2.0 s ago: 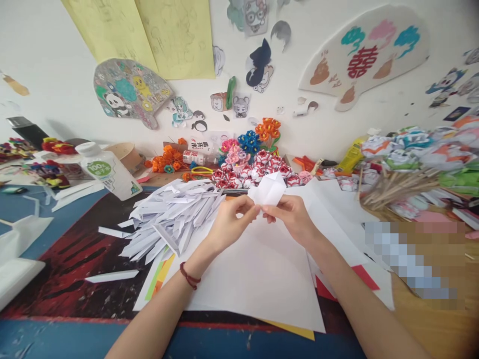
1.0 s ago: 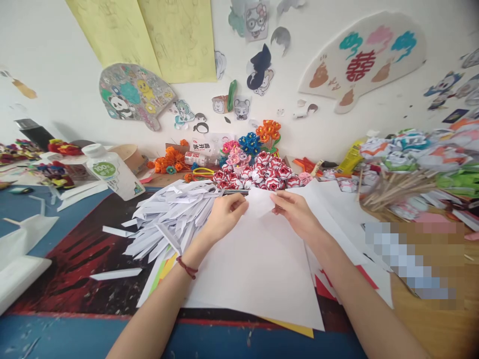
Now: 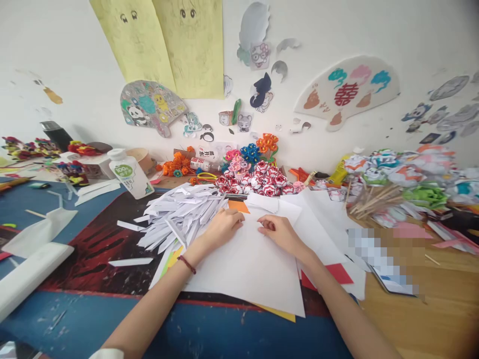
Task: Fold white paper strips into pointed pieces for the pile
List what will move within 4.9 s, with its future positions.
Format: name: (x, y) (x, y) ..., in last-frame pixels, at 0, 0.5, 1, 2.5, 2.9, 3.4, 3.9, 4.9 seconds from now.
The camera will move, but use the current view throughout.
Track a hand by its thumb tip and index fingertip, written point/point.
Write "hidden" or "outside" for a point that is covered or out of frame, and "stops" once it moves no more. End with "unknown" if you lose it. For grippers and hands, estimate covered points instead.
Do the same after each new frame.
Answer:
left hand: (242, 223)/(244, 224) (241, 223)/(246, 223) (241, 221)/(248, 224) (245, 229)/(241, 232) (238, 230)/(241, 232) (246, 225)/(246, 224) (249, 227)/(251, 231) (241, 213)/(237, 221)
right hand: (259, 228)/(257, 223) (259, 225)/(256, 222) (261, 224)/(254, 221) (262, 230)/(260, 232) (269, 233)/(258, 229) (256, 227)/(256, 225) (255, 229)/(254, 232) (259, 217)/(260, 220)

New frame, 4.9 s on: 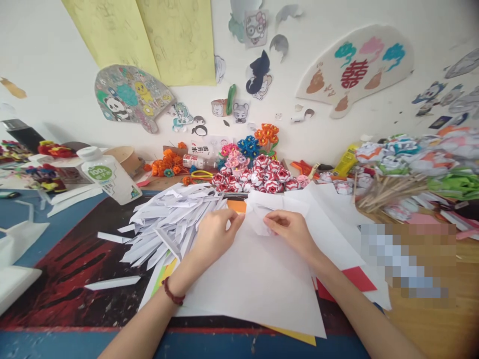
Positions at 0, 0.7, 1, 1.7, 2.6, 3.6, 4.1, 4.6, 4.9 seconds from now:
white paper strip with folded corners: (258, 220) (257, 224) (256, 223) (253, 231) (253, 228) (254, 232) stops
left hand: (243, 217)/(239, 226) (256, 235)/(249, 243) (254, 235)/(242, 243) (241, 235)/(241, 232) (240, 227)/(246, 228) (246, 233)/(250, 235) (250, 237)/(247, 240) (249, 238)/(246, 241) (246, 235)/(245, 238)
right hand: (265, 220)/(265, 224) (263, 227)/(264, 232) (270, 217)/(272, 219) (264, 231)/(265, 231) (263, 229)/(262, 227) (265, 231)/(260, 237) (262, 236)/(255, 231) (262, 233)/(257, 232) (265, 234)/(260, 233)

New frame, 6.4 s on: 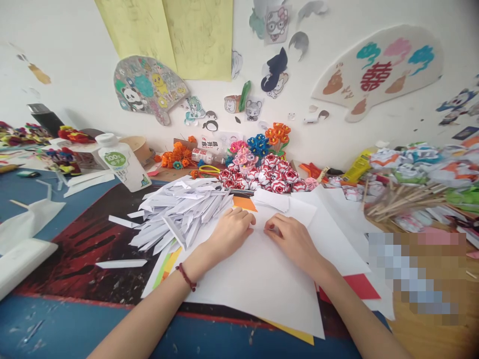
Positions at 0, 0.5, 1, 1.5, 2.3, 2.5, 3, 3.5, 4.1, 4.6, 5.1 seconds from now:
white paper strip: (272, 200) (272, 200) (272, 200) (272, 200) (272, 200) (272, 200) (268, 199) (247, 200) (247, 221) (248, 212) (250, 211)
left hand: (251, 228)/(252, 227) (250, 235)/(247, 238) (249, 232)/(245, 236) (258, 230)/(257, 235) (207, 188)/(210, 179) (204, 189)/(204, 170) (221, 199)/(229, 190) (246, 208)/(241, 207) (253, 213)/(257, 229) (251, 209)/(253, 209) (250, 209)/(251, 214)
right hand: (269, 230)/(268, 232) (276, 231)/(272, 239) (272, 228)/(269, 232) (270, 229)/(267, 235) (277, 199)/(275, 195) (268, 201)/(268, 197) (278, 197)/(275, 199) (260, 200)/(260, 200) (254, 209)/(253, 204) (255, 210)/(257, 212) (255, 209)/(256, 209)

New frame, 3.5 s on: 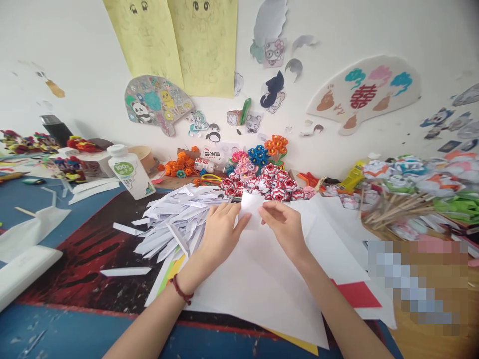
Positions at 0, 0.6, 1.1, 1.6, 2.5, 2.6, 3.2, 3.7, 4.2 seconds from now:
white paper strip: (252, 207) (252, 227) (253, 219) (254, 218) (256, 218) (256, 219) (249, 241) (254, 237) (257, 229)
left hand: (248, 216)/(244, 215) (256, 220)/(260, 237) (253, 217)/(255, 217) (253, 216)/(254, 221) (253, 218)/(253, 224) (253, 219)/(253, 225) (248, 216)/(248, 223) (251, 217)/(250, 226) (254, 218)/(252, 229)
right hand: (262, 208)/(262, 208) (256, 217)/(255, 212) (257, 217)/(259, 220) (257, 217)/(258, 217) (258, 217)/(257, 219) (258, 218)/(258, 220) (253, 226)/(256, 231) (258, 222)/(258, 227) (263, 214)/(264, 219)

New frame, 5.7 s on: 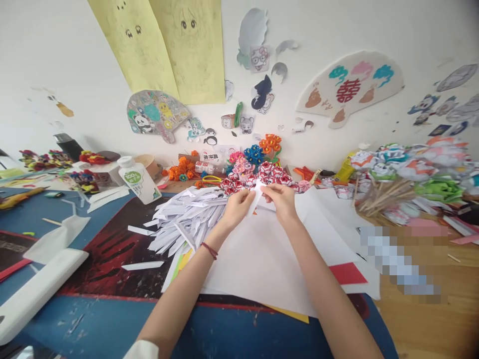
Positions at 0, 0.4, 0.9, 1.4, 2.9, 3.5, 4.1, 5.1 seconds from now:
white paper strip: (256, 197) (255, 207) (274, 194) (258, 203) (254, 209) (255, 212) stops
left hand: (254, 193)/(252, 205) (256, 198)/(255, 210) (258, 208)/(258, 218) (262, 211)/(258, 203) (246, 198)/(248, 199) stops
right hand: (262, 188)/(263, 191) (263, 193)/(263, 196) (280, 186)/(282, 191) (258, 195)/(261, 199) (251, 203)/(249, 204) (251, 204)/(251, 209) (251, 205)/(249, 207) (251, 204)/(248, 206)

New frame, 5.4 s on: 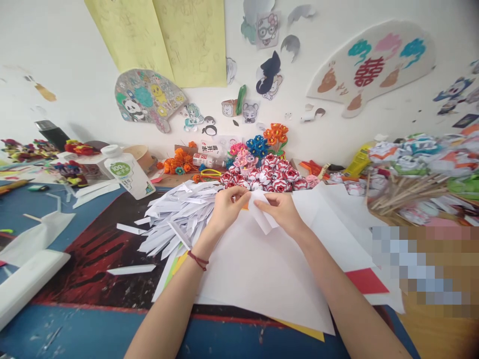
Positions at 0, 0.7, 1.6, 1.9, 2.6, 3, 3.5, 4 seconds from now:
white paper strip: (262, 211) (263, 211) (267, 206) (258, 197) (261, 182) (259, 186) (257, 185) (260, 181)
left hand: (249, 194)/(251, 198) (249, 197)/(252, 200) (252, 198)/(253, 201) (249, 192)/(247, 194) (261, 202)/(259, 199) (254, 205)/(257, 205) (259, 204)/(260, 205) (257, 197)/(253, 190)
right hand: (256, 202)/(254, 204) (256, 201)/(256, 206) (262, 197)/(260, 195) (259, 197)/(259, 192) (265, 191)/(263, 198) (265, 194)/(264, 198) (267, 192)/(265, 195) (263, 195)/(260, 194)

